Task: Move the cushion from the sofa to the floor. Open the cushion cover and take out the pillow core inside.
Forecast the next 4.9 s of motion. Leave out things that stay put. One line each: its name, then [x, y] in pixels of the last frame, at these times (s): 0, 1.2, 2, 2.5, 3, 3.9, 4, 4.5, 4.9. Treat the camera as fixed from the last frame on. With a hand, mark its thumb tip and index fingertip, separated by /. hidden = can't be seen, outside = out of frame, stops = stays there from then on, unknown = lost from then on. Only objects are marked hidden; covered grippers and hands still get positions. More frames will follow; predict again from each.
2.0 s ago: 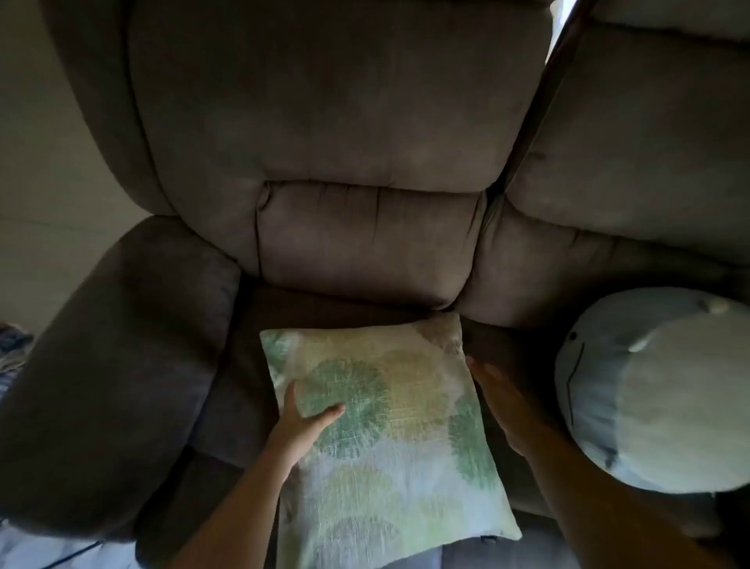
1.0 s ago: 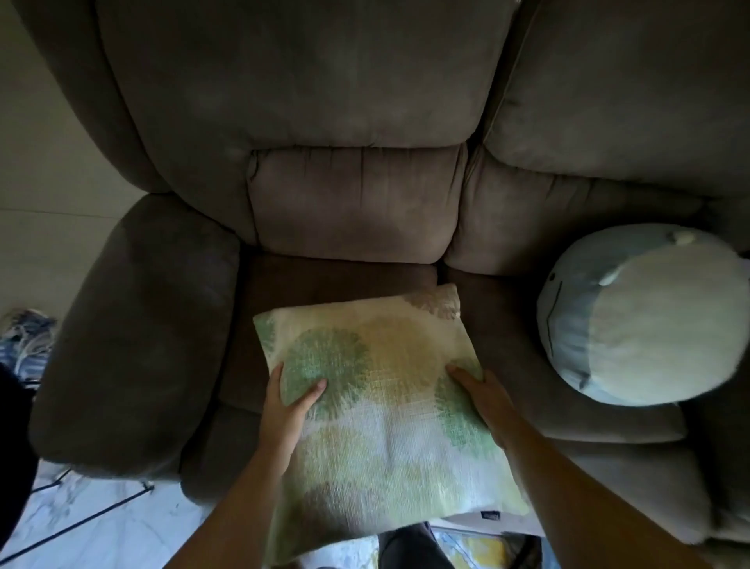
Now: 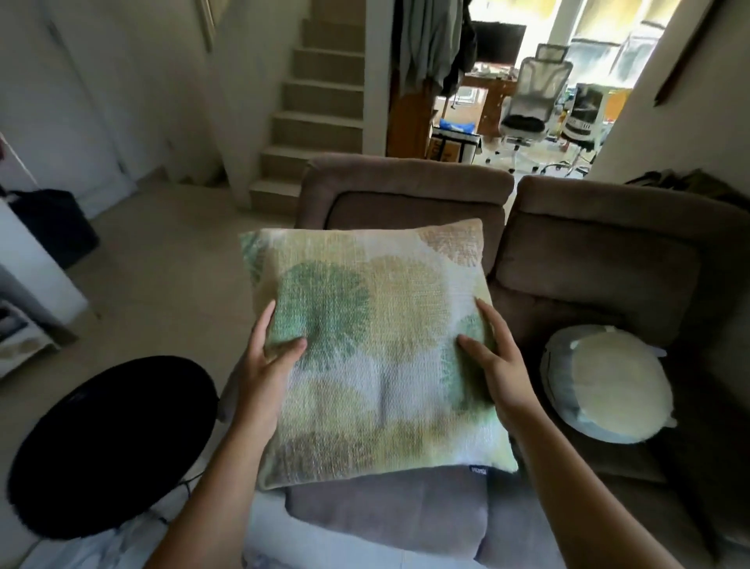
cream cushion cover with green circles: [375, 352] outside outside outside outside outside outside outside outside
left hand: [311, 340]/[278, 300] outside outside outside outside outside outside outside outside
right hand: [461, 337]/[475, 301] outside outside outside outside outside outside outside outside

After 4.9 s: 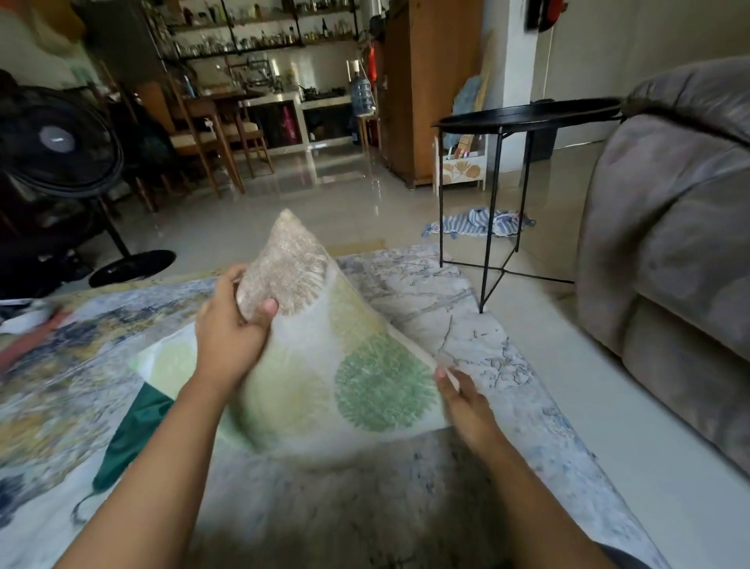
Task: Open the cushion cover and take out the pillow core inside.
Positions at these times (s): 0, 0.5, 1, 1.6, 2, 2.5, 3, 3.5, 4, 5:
cream cushion cover with green circles: [314, 358] [327, 339] [402, 381] [407, 401] [379, 378] [366, 385] [369, 382] [438, 368] [407, 374] [434, 377]
left hand: [273, 296]/[250, 265] [250, 271]/[193, 215] [401, 308]/[370, 257] [430, 337]/[473, 284] [544, 314]/[530, 297] [518, 300]/[503, 297] [488, 296]/[479, 305] [432, 295]/[425, 308] [397, 305]/[398, 307] [437, 322]/[429, 321]
right hand: [438, 361]/[443, 364] [500, 331]/[501, 325] [532, 318]/[537, 302] [509, 323]/[505, 303] [534, 317]/[530, 314] [528, 310]/[516, 314] [529, 308]/[529, 310] [597, 310]/[587, 310] [416, 331]/[422, 315] [490, 310]/[496, 323]

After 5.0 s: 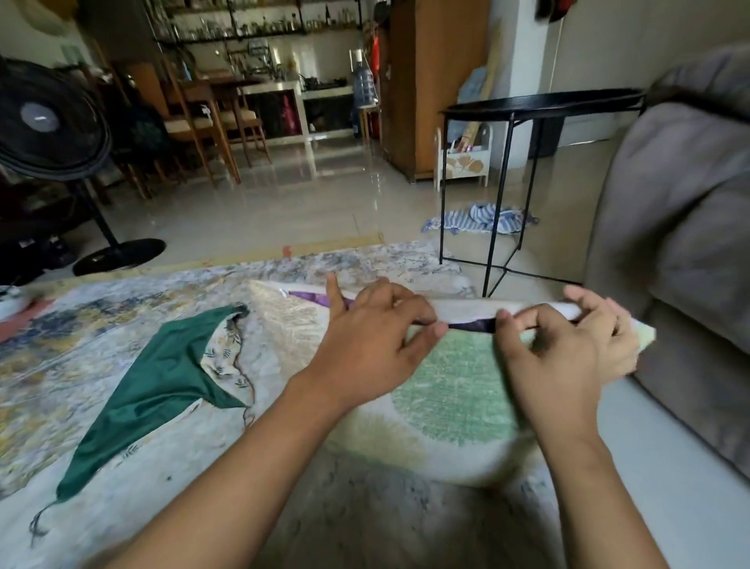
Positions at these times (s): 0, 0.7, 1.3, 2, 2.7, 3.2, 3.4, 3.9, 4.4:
cream cushion cover with green circles: [439, 387] [438, 410] [397, 394] [406, 400] [386, 423] [430, 434] [445, 447] [438, 468] [423, 417]
purple patterned pillow core: [466, 325] [385, 324] [440, 304] [435, 313] [533, 381] [490, 342] [479, 348] [473, 365] [445, 311]
left hand: [445, 325]/[435, 323] [495, 322]/[493, 311] [418, 256]/[417, 260] [337, 325]/[321, 300] [308, 349]/[312, 331] [355, 351]/[356, 332] [441, 387]/[382, 331] [421, 401]/[359, 317] [380, 321]/[377, 249]
right hand: [505, 312]/[511, 327] [517, 359]/[533, 294] [498, 366]/[498, 306] [522, 325]/[545, 304] [416, 352]/[402, 344] [514, 299]/[517, 301] [481, 300]/[485, 302] [463, 304]/[470, 298] [528, 340]/[536, 317]

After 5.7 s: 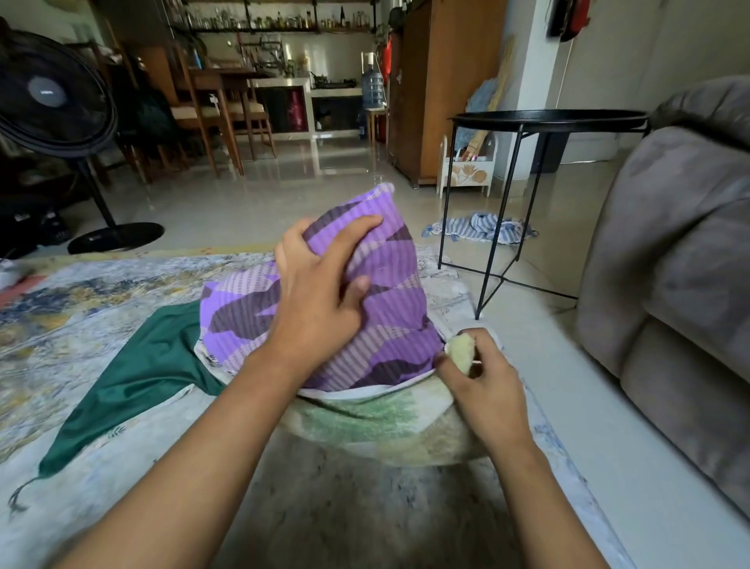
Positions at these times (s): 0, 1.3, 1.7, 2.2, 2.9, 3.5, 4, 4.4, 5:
cream cushion cover with green circles: [381, 420] [396, 456] [409, 451] [429, 441] [432, 451] [442, 442] [432, 453] [450, 434] [416, 457]
purple patterned pillow core: [352, 311] [409, 346] [449, 347] [520, 355] [526, 359] [572, 341] [545, 330] [489, 316] [383, 330]
left hand: [367, 274]/[374, 215] [337, 294]/[316, 266] [358, 314]/[338, 273] [437, 342]/[421, 296] [384, 373]/[399, 343] [421, 385]/[426, 346] [374, 398]/[374, 369] [401, 414]/[402, 369] [341, 461]/[342, 431]
right hand: [437, 358]/[455, 351] [485, 355]/[523, 293] [571, 338]/[616, 286] [498, 304]/[509, 295] [606, 327]/[617, 320] [460, 347]/[467, 341] [472, 334]/[477, 336] [548, 337]/[558, 307] [462, 396]/[477, 377]

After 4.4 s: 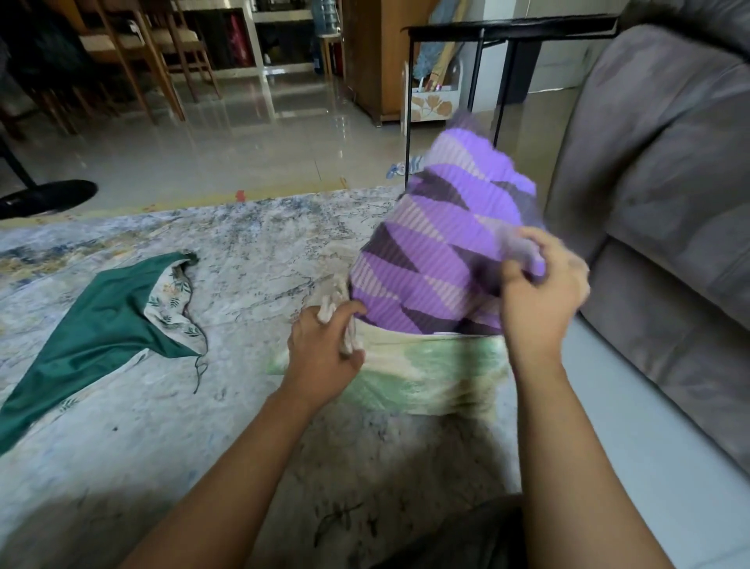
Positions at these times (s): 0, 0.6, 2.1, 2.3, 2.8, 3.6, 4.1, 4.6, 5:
cream cushion cover with green circles: [416, 370] [384, 395] [347, 403] [350, 416] [354, 410] [316, 437] [319, 439] [310, 432] [377, 378]
purple patterned pillow core: [448, 246] [342, 271] [269, 292] [270, 287] [337, 296] [316, 320] [307, 319] stops
left hand: [364, 355]/[362, 310] [304, 407]/[303, 378] [305, 278]/[300, 255] [298, 265]/[301, 252] [311, 344]/[284, 306] [257, 404]/[225, 347] [258, 418]/[231, 410] [279, 349]/[257, 321] [349, 310]/[334, 266]
right hand: [507, 262]/[517, 230] [425, 332]/[440, 312] [398, 346]/[390, 334] [413, 372]/[398, 351] [432, 329]/[428, 300] [362, 405]/[381, 340] [364, 373]/[381, 316] [306, 362]/[302, 320] [384, 331]/[382, 269]

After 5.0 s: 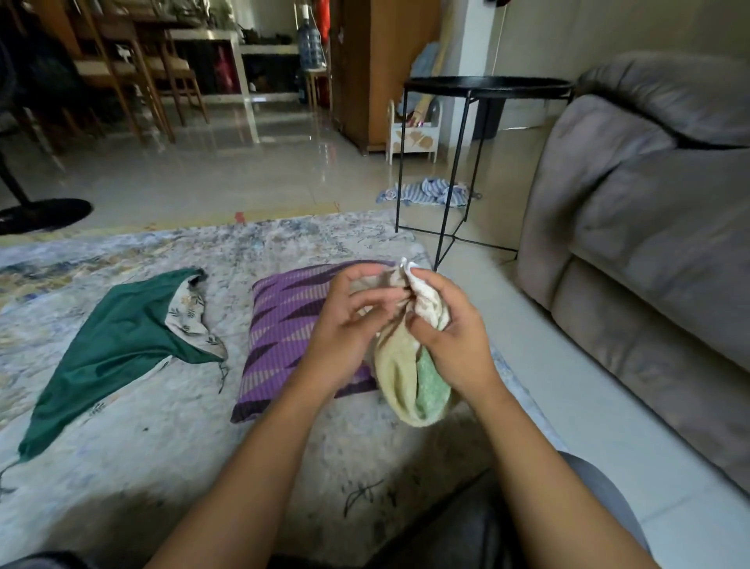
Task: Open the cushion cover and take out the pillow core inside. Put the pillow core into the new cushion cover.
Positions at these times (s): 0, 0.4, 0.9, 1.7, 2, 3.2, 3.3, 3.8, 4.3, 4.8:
cream cushion cover with green circles: [410, 358] [493, 295] [547, 375] [552, 351] stops
purple patterned pillow core: [307, 328] [307, 328] [307, 328] [330, 327] [330, 325] [336, 368] stops
dark green cushion cover: [123, 334] [123, 334] [123, 334] [123, 334] [123, 334] [123, 334] [123, 334] [94, 344] [157, 335] [292, 351]
left hand: [395, 303]/[383, 272] [473, 288]/[464, 259] [438, 363]/[429, 342] [421, 366]/[422, 336] [317, 356]/[287, 323] [212, 434]/[158, 409] [221, 433]/[170, 402] [224, 429]/[158, 398] [208, 468]/[205, 439] [244, 438]/[245, 404]
right hand: [415, 322]/[414, 275] [522, 263]/[530, 238] [505, 367]/[502, 343] [431, 344]/[439, 319] [384, 359]/[412, 337] [226, 366]/[211, 361] [196, 364]/[190, 353] [197, 353]/[194, 346] [273, 265]/[270, 261] [431, 353]/[425, 350]

